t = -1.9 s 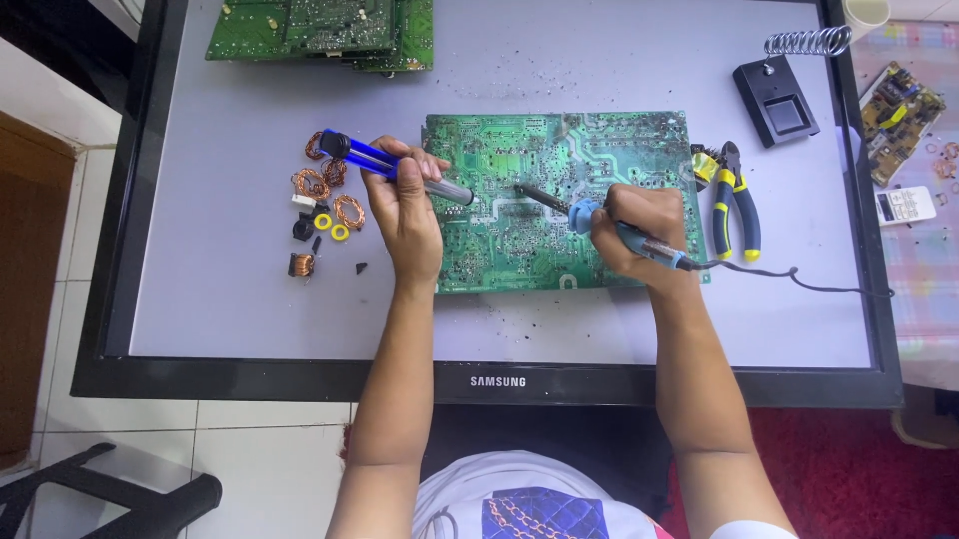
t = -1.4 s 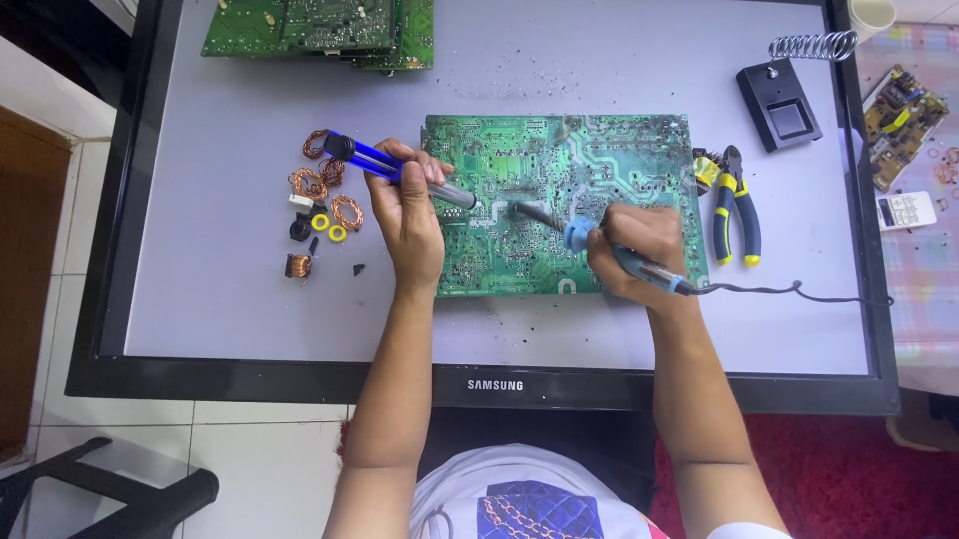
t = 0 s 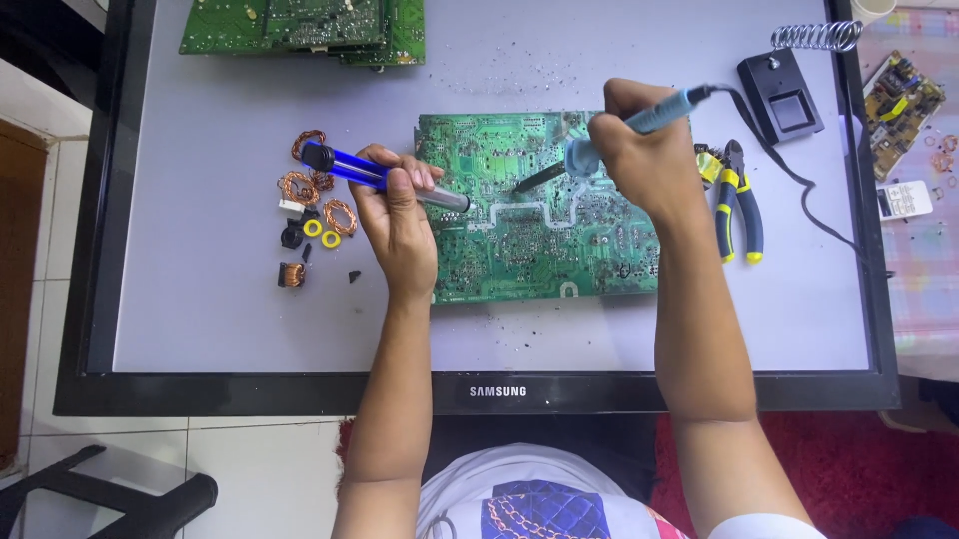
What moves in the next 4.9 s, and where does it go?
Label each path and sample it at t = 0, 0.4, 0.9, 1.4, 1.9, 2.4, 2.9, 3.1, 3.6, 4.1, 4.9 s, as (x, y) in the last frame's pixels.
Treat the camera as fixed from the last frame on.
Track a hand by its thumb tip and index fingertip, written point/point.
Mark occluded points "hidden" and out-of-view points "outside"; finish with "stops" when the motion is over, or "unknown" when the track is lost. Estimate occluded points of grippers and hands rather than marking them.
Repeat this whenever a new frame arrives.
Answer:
blue and silver desoldering pump: (387, 178) (389, 177) (397, 172) (416, 151) (439, 181) (481, 183) (469, 184) (458, 162) (467, 132) (479, 141) (444, 141)
light blue soldering iron: (596, 150) (590, 158) (595, 142) (626, 179) (624, 191) (624, 195) (628, 194) (624, 198) (630, 197) (630, 210) (637, 193)
left hand: (398, 172)/(396, 162) (401, 171)/(399, 160) (408, 167)/(409, 155) (418, 143)/(428, 129) (375, 171)/(453, 196) (476, 175)/(505, 183) (463, 174)/(487, 170) (479, 154)/(475, 138) (487, 125)/(481, 108) (501, 136)/(496, 120) (461, 133)/(460, 119)
right hand: (600, 124)/(634, 144) (596, 139)/(627, 158) (607, 118)/(633, 138) (638, 154)/(648, 178) (636, 170)/(639, 196) (634, 174)/(637, 200) (640, 170)/(646, 198) (638, 171)/(643, 202) (641, 174)/(664, 205) (626, 198)/(648, 211) (655, 168)/(664, 190)

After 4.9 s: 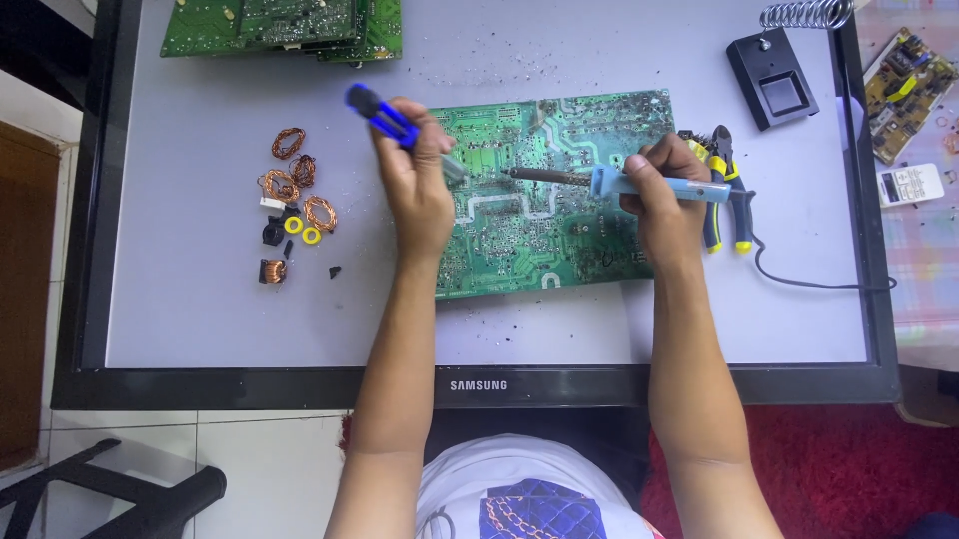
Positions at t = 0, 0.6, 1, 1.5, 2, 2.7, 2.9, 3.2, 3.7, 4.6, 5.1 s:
blue and silver desoldering pump: (408, 135) (381, 136) (376, 137) (366, 135) (373, 137) (409, 164) (410, 162) (412, 154) (409, 144) (388, 142) (383, 141)
light blue soldering iron: (614, 183) (605, 186) (597, 198) (608, 184) (602, 187) (610, 190) (604, 190) (592, 204) (586, 215) (576, 236) (602, 188)
left hand: (424, 126)/(423, 112) (395, 124)/(389, 113) (391, 123)/(387, 115) (381, 125)/(377, 116) (390, 128)/(388, 119) (346, 158)/(430, 183) (357, 146)/(433, 183) (383, 138)/(439, 152) (402, 131)/(434, 137) (382, 132)/(409, 131) (382, 130)/(402, 128)
right hand: (631, 156)/(642, 179) (615, 165)/(636, 183) (598, 185)/(631, 200) (621, 163)/(643, 185) (613, 163)/(639, 187) (625, 161)/(637, 187) (616, 163)/(629, 188) (598, 182)/(616, 208) (580, 219)/(610, 228) (569, 253)/(583, 251) (619, 163)/(637, 190)

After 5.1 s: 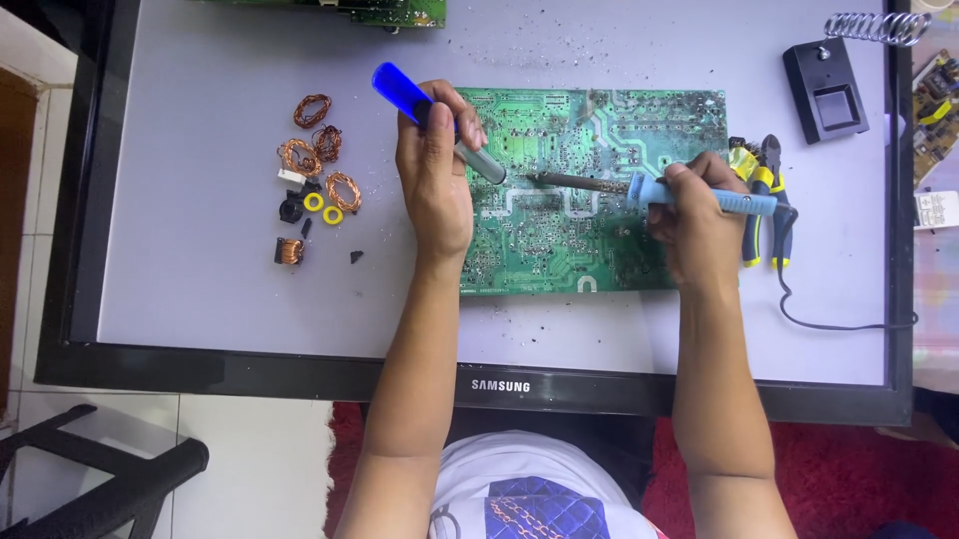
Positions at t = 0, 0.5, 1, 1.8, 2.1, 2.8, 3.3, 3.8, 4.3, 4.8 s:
light blue soldering iron: (650, 192) (648, 194) (638, 197) (648, 114) (642, 96) (648, 114) (653, 140) (653, 173) (644, 183) (636, 175)
right hand: (672, 167)/(690, 197) (664, 170)/(686, 203) (635, 199)/(651, 200) (670, 70)/(655, 114) (647, 67)/(664, 76) (667, 92)/(685, 91) (677, 112)/(693, 128) (685, 146)/(702, 157) (679, 160)/(695, 175) (665, 150)/(683, 161)

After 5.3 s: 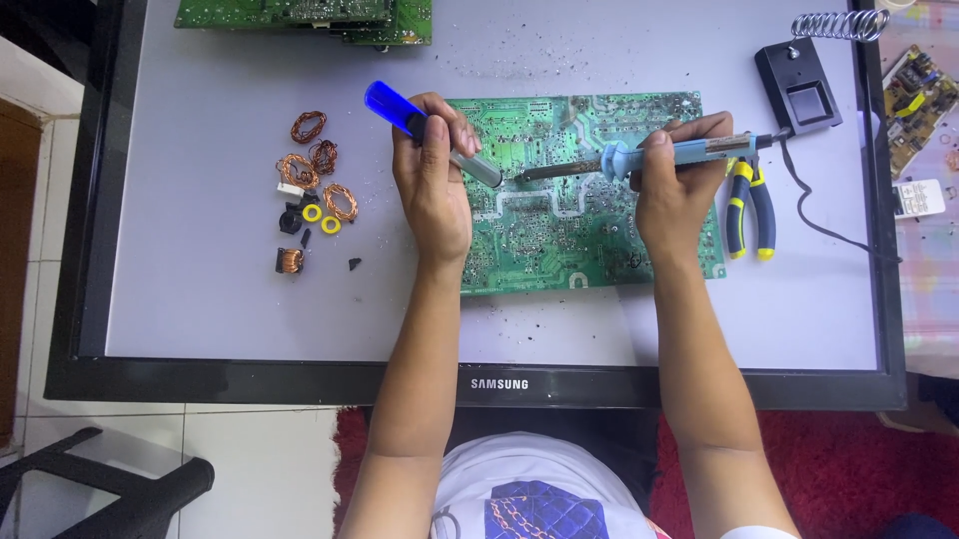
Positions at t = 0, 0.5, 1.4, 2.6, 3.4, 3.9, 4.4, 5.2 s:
blue and silver desoldering pump: (433, 135) (438, 137) (451, 142) (479, 158) (456, 131) (488, 136) (427, 127) (473, 160)
light blue soldering iron: (631, 159) (637, 144) (630, 142) (634, 139) (632, 135) (658, 133) (638, 133) (632, 140)
left hand: (436, 123)/(452, 120) (441, 124)/(459, 127) (453, 123)/(473, 128) (472, 137)/(502, 176) (477, 120)/(471, 106) (515, 134)/(512, 126) (445, 112)/(437, 104) (464, 146)/(498, 155)
right hand: (661, 133)/(674, 141) (664, 118)/(678, 122) (652, 108)/(672, 116) (647, 110)/(664, 115) (652, 107)/(666, 120) (682, 104)/(699, 114) (663, 103)/(678, 118) (655, 106)/(665, 118)

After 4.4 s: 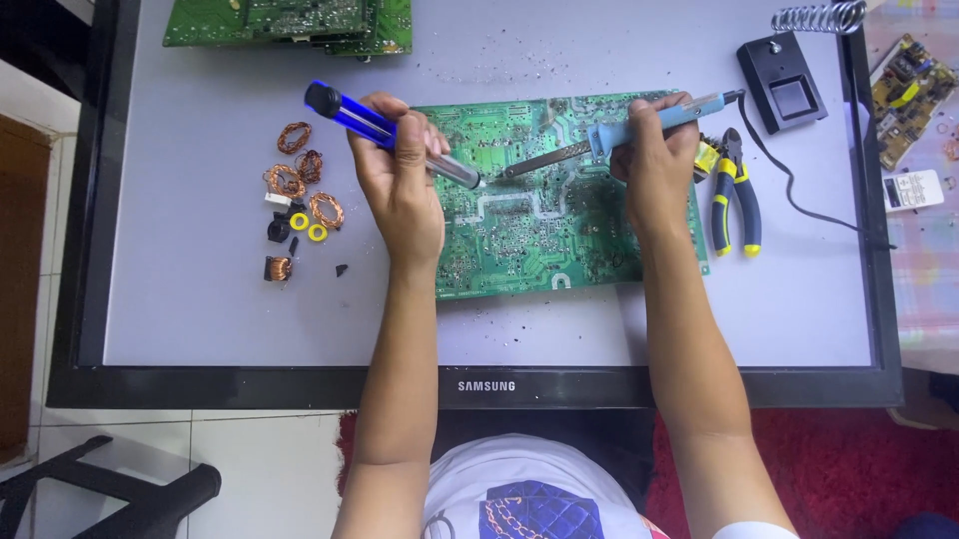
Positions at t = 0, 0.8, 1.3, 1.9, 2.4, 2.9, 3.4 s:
blue and silver desoldering pump: (396, 136) (442, 167) (419, 157) (378, 153) stops
light blue soldering iron: (614, 135) (606, 142) (602, 144) (584, 159) (603, 131) (562, 89) (567, 80)
left hand: (412, 122)/(405, 114) (432, 154)/(468, 161) (408, 146)/(429, 132) (385, 137)/(365, 118) (389, 141)/(369, 126) stops
right hand: (637, 104)/(653, 118) (626, 107)/(638, 120) (622, 111)/(634, 121) (587, 135)/(610, 137) (612, 101)/(629, 113) (558, 67)/(579, 67) (576, 48)/(588, 57)

